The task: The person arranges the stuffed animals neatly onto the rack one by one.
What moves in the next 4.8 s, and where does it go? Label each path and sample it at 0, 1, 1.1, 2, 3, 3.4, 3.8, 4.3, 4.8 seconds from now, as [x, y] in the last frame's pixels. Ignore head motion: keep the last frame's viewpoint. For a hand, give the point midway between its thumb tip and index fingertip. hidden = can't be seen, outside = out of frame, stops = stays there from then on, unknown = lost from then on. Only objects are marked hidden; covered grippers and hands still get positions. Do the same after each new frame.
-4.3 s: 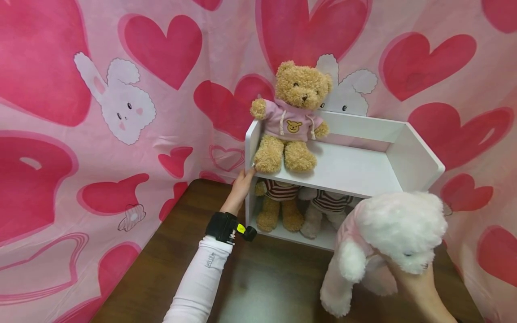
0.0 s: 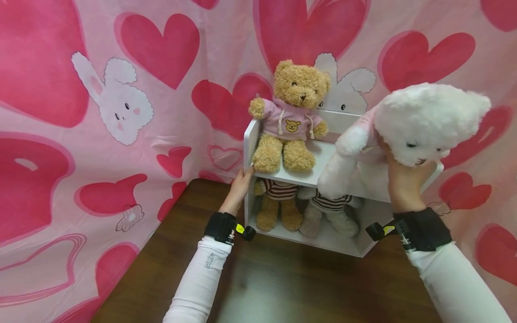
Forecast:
white teddy bear in pink shirt: [392, 151] [372, 135] [371, 134] [367, 131] stops
right hand: [403, 128] [377, 118] [375, 117] [377, 116] [379, 115] [380, 116] [381, 117] [390, 122] [381, 130]

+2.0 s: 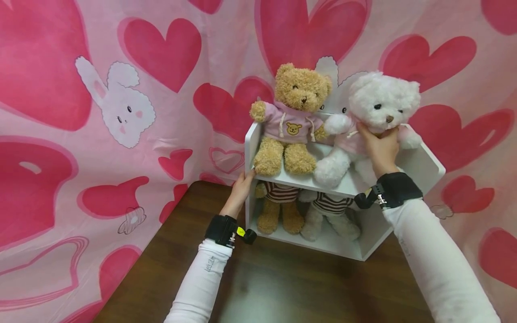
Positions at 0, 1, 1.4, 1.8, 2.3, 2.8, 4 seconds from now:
right hand: [378, 119] [380, 118] [381, 118] [382, 120] [391, 125] [382, 133] [372, 181]

